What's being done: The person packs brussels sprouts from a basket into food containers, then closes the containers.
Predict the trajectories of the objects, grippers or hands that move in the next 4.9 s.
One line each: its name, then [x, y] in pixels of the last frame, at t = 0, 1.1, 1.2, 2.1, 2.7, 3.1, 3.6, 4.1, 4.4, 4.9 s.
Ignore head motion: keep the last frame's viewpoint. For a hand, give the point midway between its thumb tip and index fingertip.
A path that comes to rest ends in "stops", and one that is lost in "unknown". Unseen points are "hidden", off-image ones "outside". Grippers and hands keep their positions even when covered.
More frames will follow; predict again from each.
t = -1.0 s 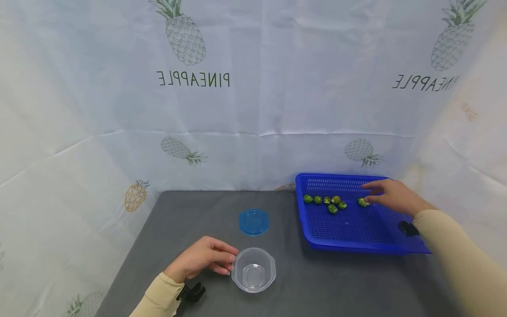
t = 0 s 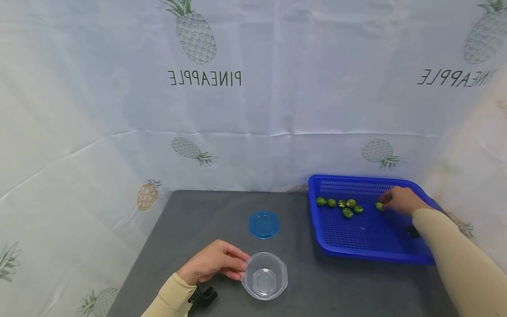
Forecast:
brussels sprout: [380, 206] [379, 207] [378, 207] [297, 221] [260, 255] [259, 266] [259, 269] [257, 277] stops
right hand: [387, 208] [381, 209] [378, 209] [296, 224] [256, 261] [254, 272] [254, 276] [253, 274] [262, 262] [326, 215]

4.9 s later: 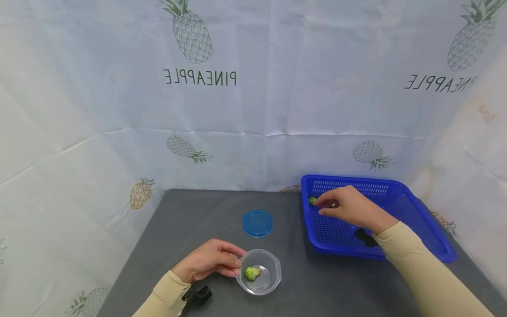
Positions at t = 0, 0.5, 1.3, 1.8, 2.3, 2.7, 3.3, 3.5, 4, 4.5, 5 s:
brussels sprout: [338, 211] [338, 211] [338, 211] [337, 209] [325, 214] [286, 233] [250, 269] [251, 270] [251, 277] [253, 280] [255, 283]
right hand: [317, 213] [340, 208] [340, 212] [336, 211] [325, 218] [286, 237] [250, 272] [250, 276] [248, 283] [248, 284] [279, 245]

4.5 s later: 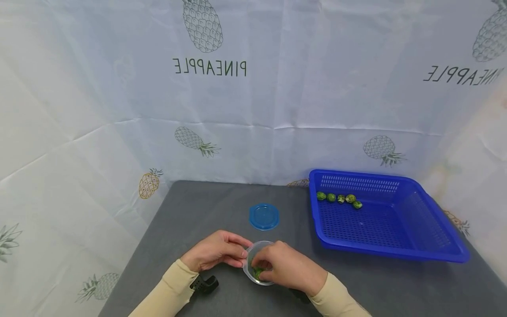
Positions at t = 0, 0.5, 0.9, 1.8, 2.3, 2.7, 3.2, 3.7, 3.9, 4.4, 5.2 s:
brussels sprout: [357, 205] [357, 205] [357, 205] [358, 205] [357, 205] [359, 208] [358, 205] [318, 216] [296, 220] [266, 247] [272, 260]
right hand: [255, 277] [286, 240] [345, 204] [362, 207] [360, 208] [360, 210] [359, 208] [320, 220] [296, 225] [264, 252] [264, 260]

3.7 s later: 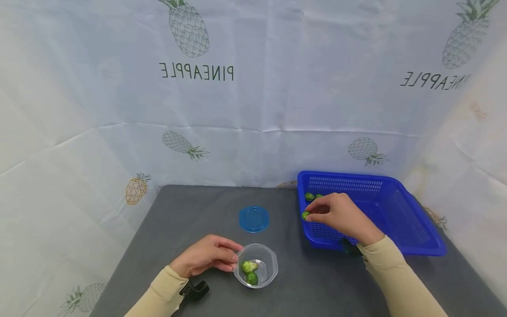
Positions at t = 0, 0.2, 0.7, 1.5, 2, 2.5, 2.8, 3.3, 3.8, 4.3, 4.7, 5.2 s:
brussels sprout: [306, 216] [284, 220] [256, 248] [262, 260] [265, 268] stops
right hand: [307, 219] [284, 226] [254, 254] [253, 261] [258, 247] [324, 194] [346, 194] [348, 199] [344, 200] [342, 200] [342, 201] [334, 206]

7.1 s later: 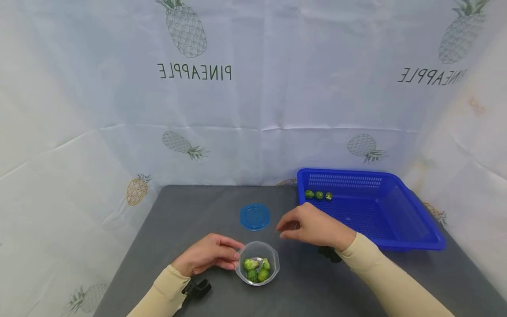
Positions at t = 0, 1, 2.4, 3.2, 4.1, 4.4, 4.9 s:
brussels sprout: [329, 196] [329, 196] [328, 197] [333, 196] [285, 212] [263, 231] [256, 249]
right hand: [279, 238] [337, 194] [331, 197] [336, 197] [287, 214] [264, 233] [255, 251]

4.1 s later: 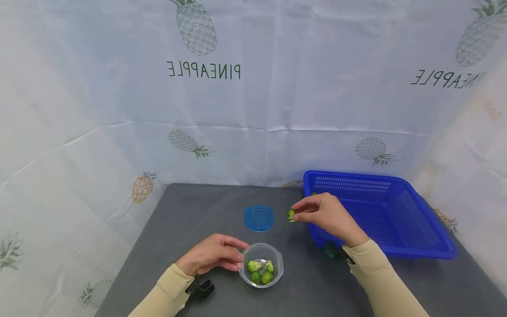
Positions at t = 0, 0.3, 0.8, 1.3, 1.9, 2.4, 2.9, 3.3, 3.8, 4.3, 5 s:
brussels sprout: [292, 215] [269, 233] [261, 251] [263, 252] [264, 258] stops
right hand: [294, 217] [270, 235] [260, 253] [262, 256] [263, 253] [296, 215] [330, 195] [330, 197] stops

